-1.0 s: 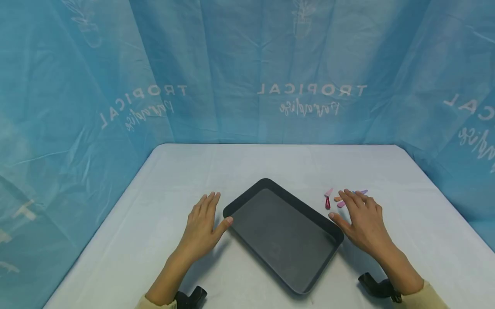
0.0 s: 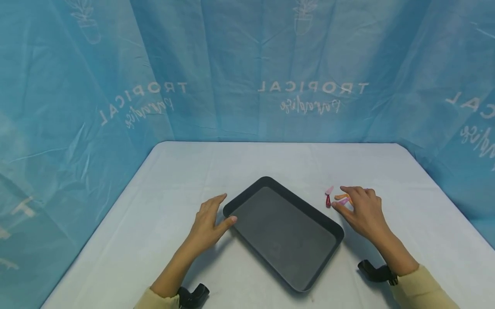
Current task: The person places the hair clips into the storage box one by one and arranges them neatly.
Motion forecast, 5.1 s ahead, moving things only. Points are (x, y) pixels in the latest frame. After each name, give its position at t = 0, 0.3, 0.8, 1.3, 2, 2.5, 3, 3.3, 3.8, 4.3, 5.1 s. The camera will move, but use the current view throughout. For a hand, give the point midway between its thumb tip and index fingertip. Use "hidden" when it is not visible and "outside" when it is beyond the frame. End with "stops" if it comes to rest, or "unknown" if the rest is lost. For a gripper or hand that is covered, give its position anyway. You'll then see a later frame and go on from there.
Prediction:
right hand: (331, 197) (330, 194) (329, 192) (330, 189) (326, 189) stops

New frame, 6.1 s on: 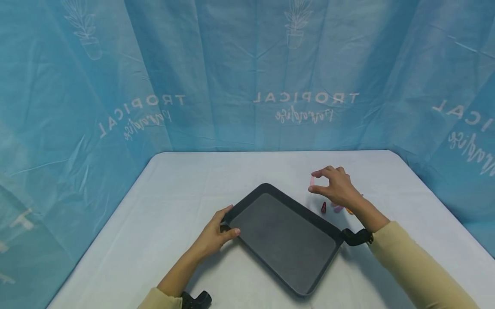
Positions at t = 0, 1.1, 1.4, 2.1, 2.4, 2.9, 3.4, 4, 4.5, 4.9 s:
light pink hair clip: (312, 181) (275, 197) (266, 201) (255, 216) (254, 225) (252, 234) (252, 241) stops
right hand: (305, 182) (268, 197) (259, 202) (248, 216) (248, 224) (244, 234) (244, 240) (245, 241) (246, 237) (252, 220)

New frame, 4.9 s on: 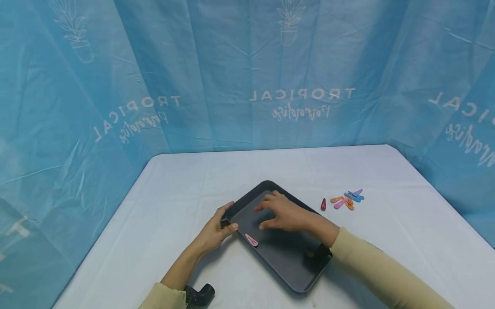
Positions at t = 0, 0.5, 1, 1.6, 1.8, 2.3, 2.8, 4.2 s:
right hand: (251, 219) (271, 195) (297, 183) (316, 188) (317, 191) (317, 196) (316, 202) (317, 201)

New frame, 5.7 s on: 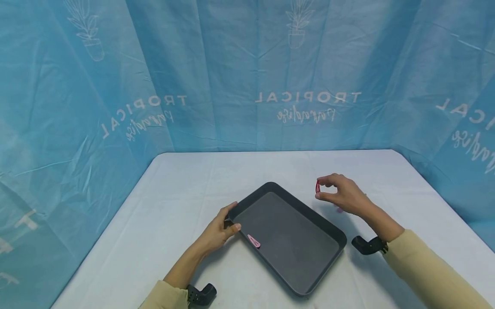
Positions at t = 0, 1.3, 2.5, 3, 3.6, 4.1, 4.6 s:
red hair clip: (318, 187) (279, 201) (264, 220) (260, 227) (258, 233) (258, 236) (258, 237)
right hand: (310, 189) (272, 202) (257, 219) (254, 227) (252, 233) (251, 236) (251, 238)

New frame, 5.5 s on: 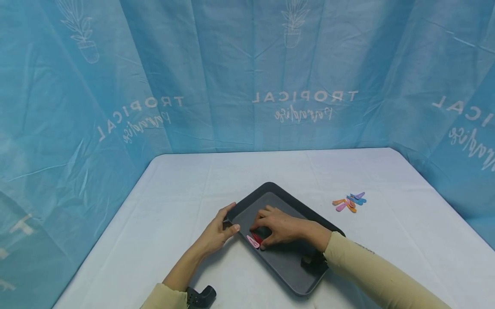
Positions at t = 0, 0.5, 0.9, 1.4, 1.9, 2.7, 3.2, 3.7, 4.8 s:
right hand: (250, 238) (251, 232) (256, 221) (269, 206) (289, 193) (324, 187) (333, 196) (337, 201) (338, 207)

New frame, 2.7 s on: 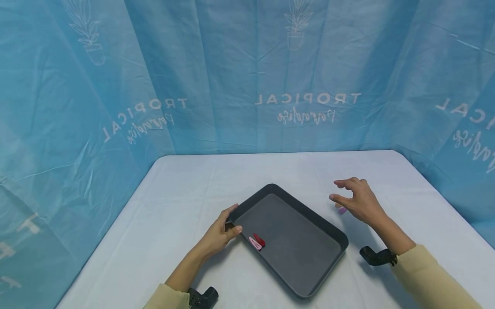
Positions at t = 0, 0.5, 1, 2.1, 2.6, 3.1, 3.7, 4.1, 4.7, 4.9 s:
pink hair clip: (343, 210) (343, 210) (343, 210) (344, 209) (342, 210) (341, 210) (341, 206) (338, 202) (326, 194) (319, 191)
right hand: (326, 189) (336, 198) (339, 203) (341, 209) (336, 208) (335, 209) (335, 205) (332, 201) (319, 193) (312, 191)

